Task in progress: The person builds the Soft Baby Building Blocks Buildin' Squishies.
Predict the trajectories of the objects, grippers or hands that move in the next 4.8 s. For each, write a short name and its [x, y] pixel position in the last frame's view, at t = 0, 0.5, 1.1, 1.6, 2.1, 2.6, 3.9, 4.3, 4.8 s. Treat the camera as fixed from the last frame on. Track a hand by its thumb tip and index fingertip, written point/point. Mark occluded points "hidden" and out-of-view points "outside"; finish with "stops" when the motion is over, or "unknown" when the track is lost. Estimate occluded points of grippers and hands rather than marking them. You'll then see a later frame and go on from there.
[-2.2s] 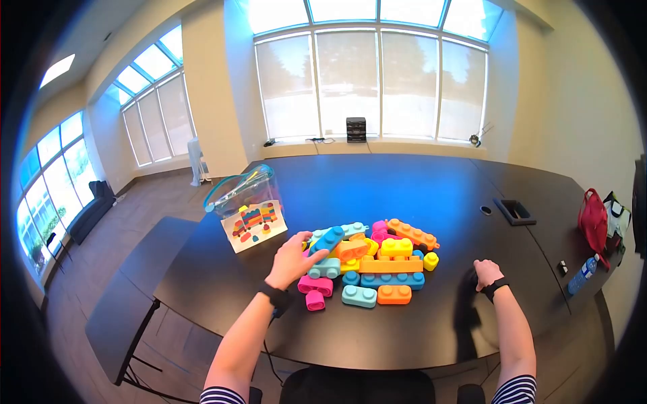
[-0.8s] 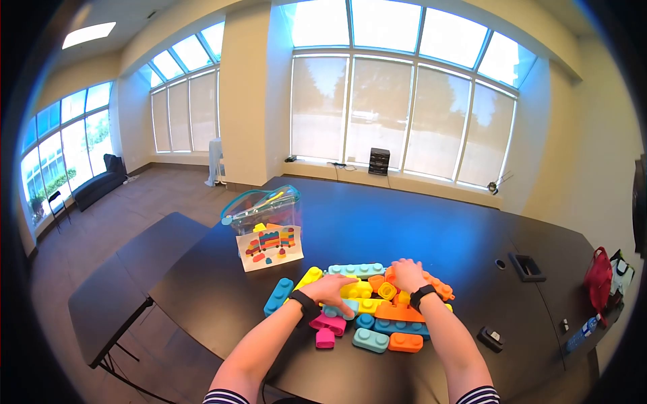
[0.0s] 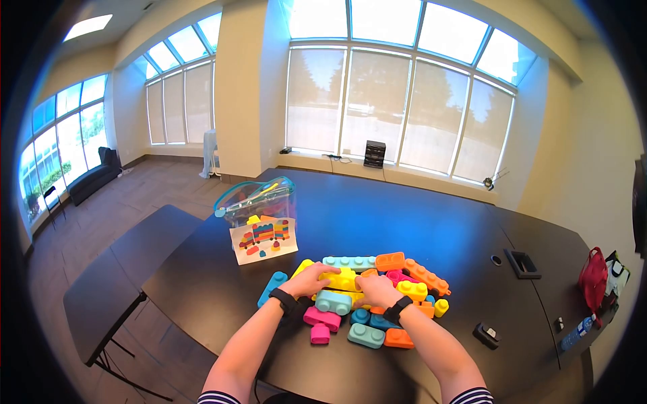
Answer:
yellow wheeled base block: [343, 280] [344, 278] [341, 276] [356, 268] [385, 360] [370, 369] [378, 369] stops
small pink one-stud block: [319, 334] [319, 334] [319, 334] [319, 334] [319, 335] [316, 331] [346, 361] stops
light blue two-stud block: [334, 302] [336, 303] [336, 305] [346, 311] stops
yellow three-stud block: [349, 297] [349, 297] [349, 297] [351, 281] [344, 288] stops
left hand: [330, 283]/[339, 271] [340, 326]/[338, 280] [338, 321]/[337, 274] [330, 317]/[322, 265] [325, 353]/[331, 317] [322, 346]/[306, 308] [352, 374]/[357, 351] stops
right hand: [355, 307]/[359, 287] [353, 310]/[353, 293] [357, 304]/[354, 288] [384, 277]/[379, 266] [394, 363]/[381, 349] [382, 376]/[379, 354] [397, 385]/[401, 354] [396, 385]/[400, 353] [401, 370]/[401, 345]

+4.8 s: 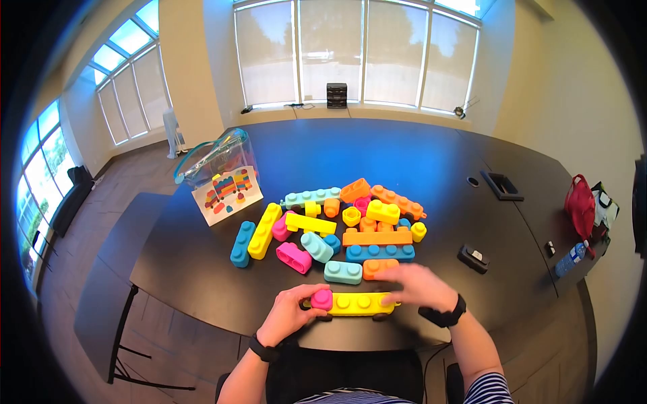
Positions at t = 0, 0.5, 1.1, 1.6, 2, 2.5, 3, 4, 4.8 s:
pink three-stud block: [363, 205] [365, 206] [367, 206] [394, 200] [383, 281] [364, 295] [351, 297] stops
yellow two-stud block: [383, 212] [370, 204] [334, 231] stops
right hand: [382, 303]/[377, 275] [371, 212]/[371, 193] [374, 218]/[372, 199] [392, 210]/[391, 178] [392, 293]/[402, 264] [376, 308]/[381, 287] [363, 310]/[350, 286] [362, 309]/[346, 294] [364, 313]/[349, 295]

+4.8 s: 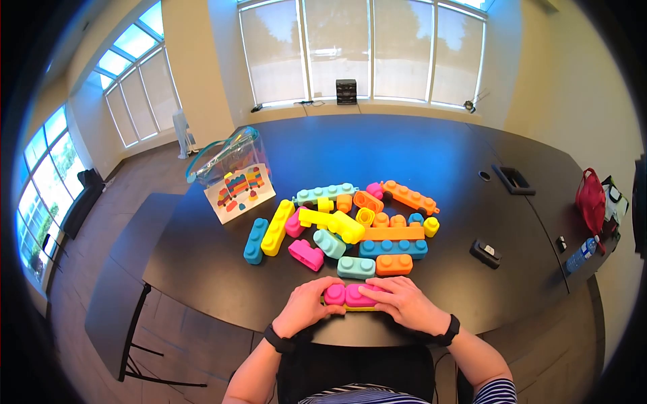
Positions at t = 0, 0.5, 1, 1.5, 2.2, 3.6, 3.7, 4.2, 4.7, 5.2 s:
yellow wheeled base block: [360, 309] [370, 308] [370, 308] [370, 308] [374, 309] [362, 310] stops
pink three-stud block: [364, 295] [382, 295] [382, 295] [382, 295] [383, 294] [368, 296] [368, 296] [368, 306] stops
small yellow one-stud block: [325, 205] [325, 205] [327, 200] [331, 264] [356, 290] [341, 293] stops
light blue two-stud block: [356, 268] [356, 268] [356, 268] [356, 268] [356, 268] [359, 261] [371, 254] [373, 291] stops
yellow two-stud block: [347, 227] [347, 229] [379, 192] [383, 208] stops
left hand: [345, 313]/[341, 283] [320, 200]/[321, 188] [326, 209]/[325, 193] [328, 275]/[337, 246] [360, 306]/[365, 276] [347, 309]/[342, 281] stops
right hand: [377, 308]/[362, 291] [348, 246]/[337, 220] [379, 201]/[377, 182] [394, 284]/[386, 254] [393, 310]/[388, 282] [367, 272]/[362, 251] [379, 268]/[373, 244] [385, 303]/[373, 280] stops

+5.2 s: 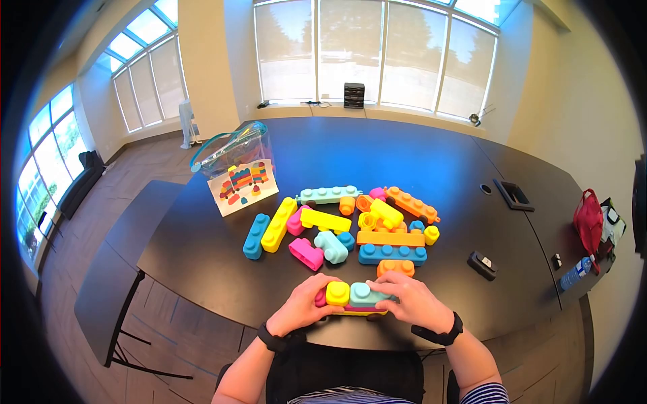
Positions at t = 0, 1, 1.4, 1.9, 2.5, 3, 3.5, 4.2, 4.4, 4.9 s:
small orange one-stud block: [347, 205] [347, 205] [347, 206] [362, 214] [390, 229] [370, 285] [365, 289] stops
right hand: [379, 308]/[368, 284] [390, 221]/[387, 209] [350, 211]/[353, 194] [341, 212]/[341, 209] [387, 240]/[384, 220] [370, 296]/[369, 271] [365, 303]/[360, 279] [364, 199]/[368, 188] [360, 203]/[365, 193] [354, 204]/[346, 191]

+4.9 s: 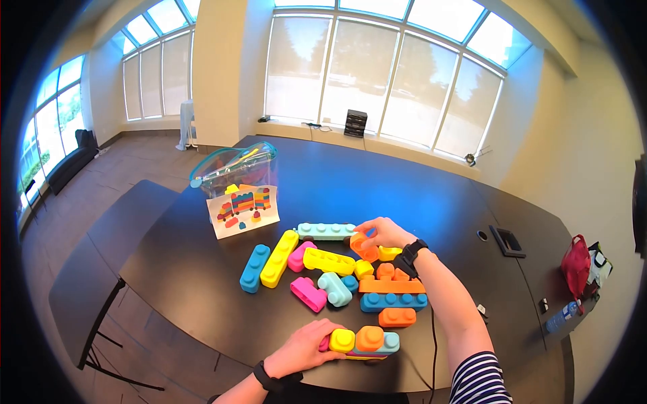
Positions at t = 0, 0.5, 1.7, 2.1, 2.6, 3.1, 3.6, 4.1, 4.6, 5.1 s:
yellow wheeled base block: [362, 358] [365, 361] [365, 363] [366, 365] [357, 362] [349, 276] [307, 209] [319, 217] [312, 227] [318, 229]
small pink one-stud block: [325, 343] [326, 344] [327, 344] [328, 344] [320, 343] [301, 261] [272, 204] [292, 210] [296, 216] [297, 217]
pink three-stud block: [366, 355] [366, 355] [365, 356] [364, 355] [359, 352] [345, 263] [305, 203] [318, 213] [313, 223] [328, 223]
small yellow one-stud block: [343, 340] [343, 342] [345, 341] [345, 342] [342, 340] [322, 249] [288, 192] [305, 200] [309, 210] [312, 210]
light blue two-stud block: [384, 344] [386, 348] [381, 357] [380, 359] [380, 356] [372, 258] [319, 189] [329, 201] [335, 213] [335, 216]
small orange one-stud block: [369, 338] [371, 339] [371, 339] [372, 339] [368, 336] [347, 234] [305, 177] [320, 189] [326, 202] [329, 202]
small orange one-stud block: [385, 272] [387, 271] [400, 343] [401, 343] [396, 340] [383, 233] [325, 173] [337, 186] [344, 201] [345, 203]
light blue wheeled base block: [327, 231] [327, 231] [327, 231] [327, 231] [327, 231] [324, 232] [322, 232] [335, 245] [355, 227] [393, 331]
orange two-stud block: [364, 246] [379, 256] stops
left hand: [347, 357]/[344, 332] [347, 357]/[344, 331] [346, 357]/[344, 332] [347, 358]/[344, 331] [323, 366]/[324, 332] [314, 288]/[308, 246] [280, 226]/[272, 200] [296, 231]/[289, 208] [298, 235]/[297, 213] [281, 235]/[273, 223]
right hand: [363, 247]/[355, 232] [392, 275]/[383, 265] [396, 354]/[392, 329] [387, 359]/[388, 324] [379, 366]/[381, 337] [373, 272]/[369, 242] [339, 240]/[335, 222] [359, 255]/[349, 240] [376, 240]/[370, 218] [411, 348]/[408, 320]

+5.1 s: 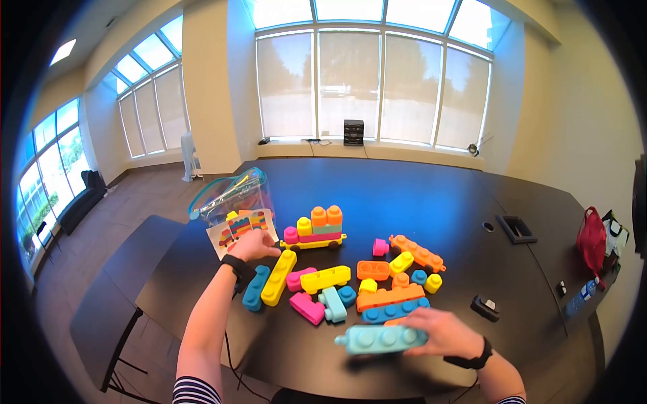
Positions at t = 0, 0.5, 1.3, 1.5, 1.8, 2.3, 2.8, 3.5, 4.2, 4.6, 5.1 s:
light blue wheeled base block: [384, 338] [352, 359] [360, 358] [360, 358] [360, 358] [360, 358] [360, 358] [363, 358] [357, 356] [355, 356] [350, 364]
long orange four-stud block: [390, 297] [390, 297] [390, 297] [390, 297] [390, 297] [390, 297] [390, 297] [390, 300] [395, 297] [365, 345] [350, 359]
long yellow four-stud block: [279, 277] [284, 280] [281, 296] stops
left hand: [277, 255]/[269, 244] [286, 289]/[276, 268] [298, 340]/[291, 318] [322, 365]/[321, 337] [286, 336]/[279, 314] [284, 334]/[277, 314] [282, 328]/[276, 309] [342, 376]/[343, 345] [333, 374]/[335, 338] [333, 374]/[328, 326] [331, 375]/[328, 327]
right hand: [406, 354]/[400, 327] [375, 373]/[371, 348] [409, 318]/[407, 306] [385, 315]/[382, 301] [404, 288]/[404, 275] [419, 303]/[419, 287] [417, 309]/[419, 289] [408, 302]/[401, 286] [413, 300]/[412, 280] [380, 360]/[366, 325] [364, 363]/[348, 343]

